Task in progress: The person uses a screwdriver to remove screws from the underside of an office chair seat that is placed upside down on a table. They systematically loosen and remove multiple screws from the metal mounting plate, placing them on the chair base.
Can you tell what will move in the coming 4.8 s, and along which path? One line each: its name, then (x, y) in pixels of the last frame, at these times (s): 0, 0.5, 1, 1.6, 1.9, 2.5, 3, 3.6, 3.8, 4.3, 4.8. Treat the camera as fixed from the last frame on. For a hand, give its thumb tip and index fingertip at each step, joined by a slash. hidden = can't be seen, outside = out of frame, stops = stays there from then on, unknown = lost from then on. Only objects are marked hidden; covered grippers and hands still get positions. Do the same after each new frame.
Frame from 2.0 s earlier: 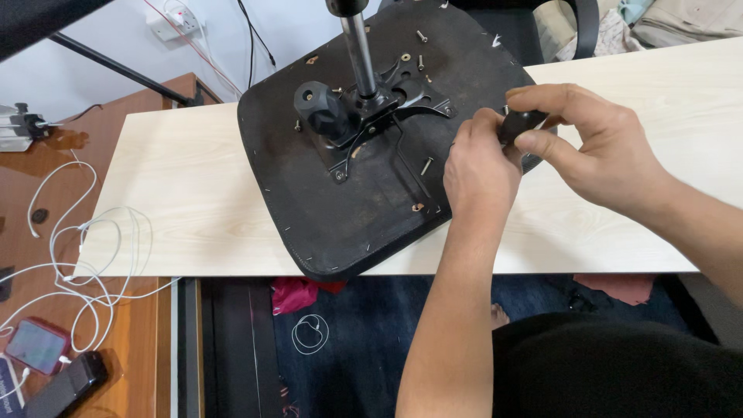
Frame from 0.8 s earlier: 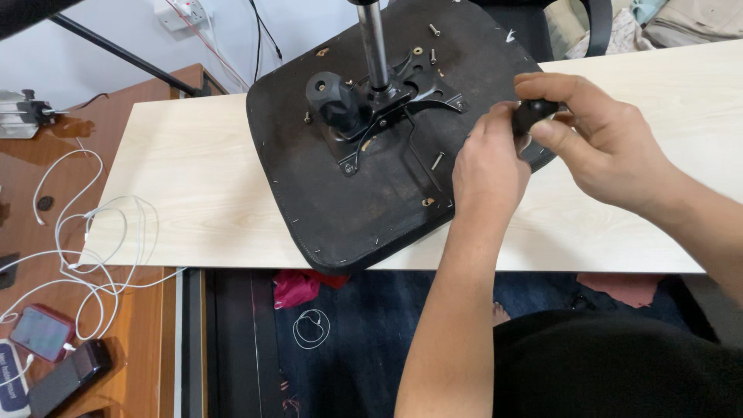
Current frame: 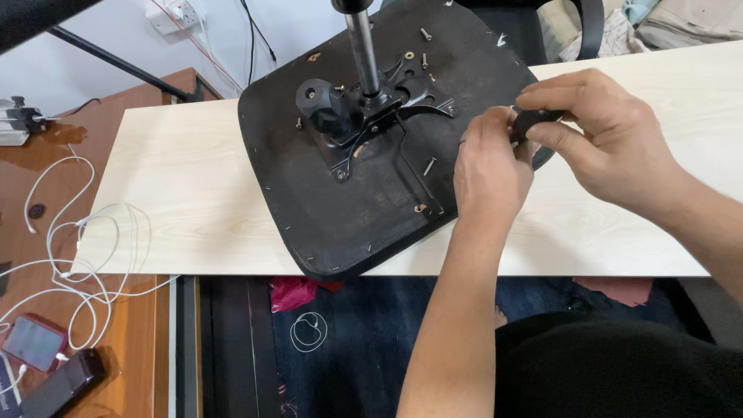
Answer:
left hand: (531, 136)/(512, 116) (524, 143)/(507, 126) (521, 149)/(502, 135) (527, 146)/(505, 129) (516, 146)/(510, 120) (511, 145)/(508, 121) (520, 140)/(510, 122) (517, 142)/(512, 122) (516, 147)/(506, 127) (515, 144)/(495, 127) (508, 141)/(501, 123)
right hand: (535, 130)/(527, 103) (527, 141)/(520, 112) (524, 145)/(521, 115) (525, 143)/(526, 105) (536, 136)/(531, 101) (535, 139)/(527, 109) (539, 135)/(527, 104) (537, 141)/(534, 106) (525, 143)/(526, 113) stops

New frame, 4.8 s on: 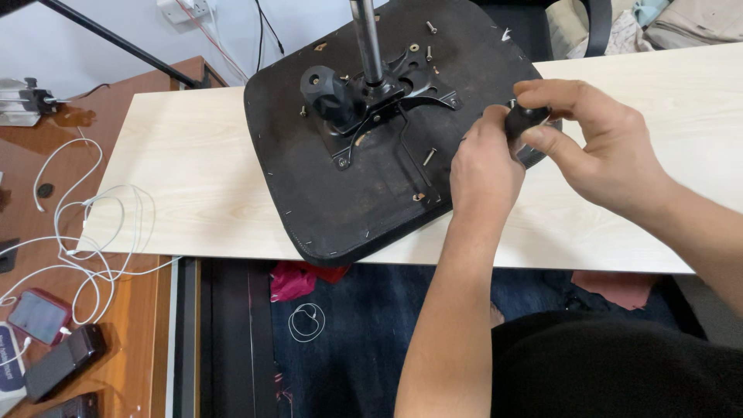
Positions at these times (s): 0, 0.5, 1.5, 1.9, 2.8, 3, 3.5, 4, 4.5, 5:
left hand: (512, 135)/(506, 116) (519, 136)/(509, 116) (524, 136)/(511, 111) (526, 137)/(502, 124) (522, 132)/(514, 105) (523, 134)/(509, 114) (526, 141)/(514, 116) (518, 146)/(513, 116) stops
right hand: (533, 135)/(532, 105) (540, 131)/(532, 104) (530, 129)/(523, 110) (524, 137)/(521, 108) (531, 129)/(523, 94) (518, 136)/(513, 98) (524, 141)/(521, 108) (522, 141)/(523, 106) (523, 147)/(523, 114) (527, 144)/(530, 108)

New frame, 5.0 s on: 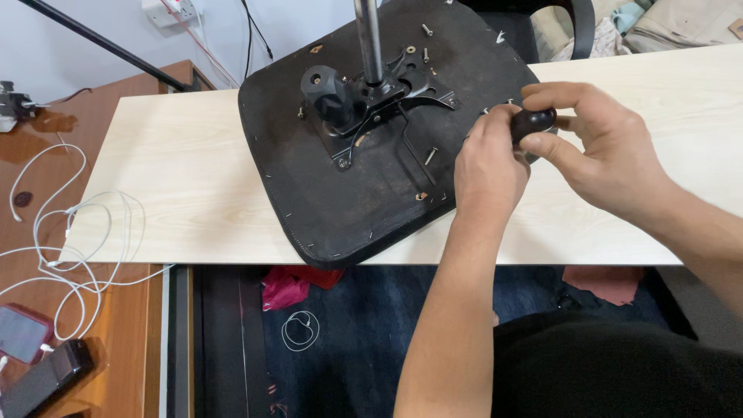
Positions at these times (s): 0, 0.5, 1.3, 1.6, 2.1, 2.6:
black-handled screwdriver: (529, 122) (523, 127) (512, 140) (514, 147) (543, 148) (532, 125)
left hand: (514, 144)/(515, 111) (509, 138)/(503, 123) (515, 141)/(497, 133) (507, 145)/(494, 138) (528, 156)/(515, 119) (529, 139)/(512, 116)
right hand: (529, 142)/(532, 107) (526, 143)/(522, 114) (599, 149)/(585, 130) (649, 145)/(639, 113) (628, 151)/(635, 77) (554, 123)/(544, 107)

